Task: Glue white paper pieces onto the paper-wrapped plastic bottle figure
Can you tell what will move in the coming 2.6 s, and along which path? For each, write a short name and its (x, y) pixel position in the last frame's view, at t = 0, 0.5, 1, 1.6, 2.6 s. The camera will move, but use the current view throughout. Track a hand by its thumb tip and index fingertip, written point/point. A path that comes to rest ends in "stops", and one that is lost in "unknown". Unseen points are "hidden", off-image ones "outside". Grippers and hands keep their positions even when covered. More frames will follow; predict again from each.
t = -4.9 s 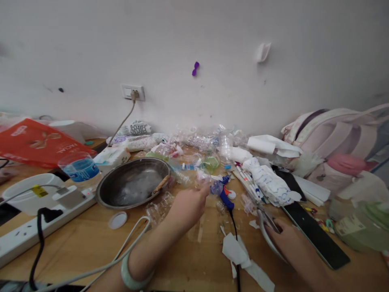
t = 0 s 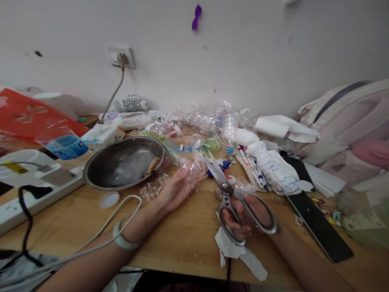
large metal scissors: (227, 189) (224, 197) (224, 194) (230, 196) (229, 194)
left hand: (189, 169)/(191, 166) (195, 178)/(180, 159) unknown
right hand: (234, 192)/(227, 219) (243, 197)/(228, 230) (242, 194)/(226, 223) (248, 209)/(233, 223) (245, 207)/(233, 220)

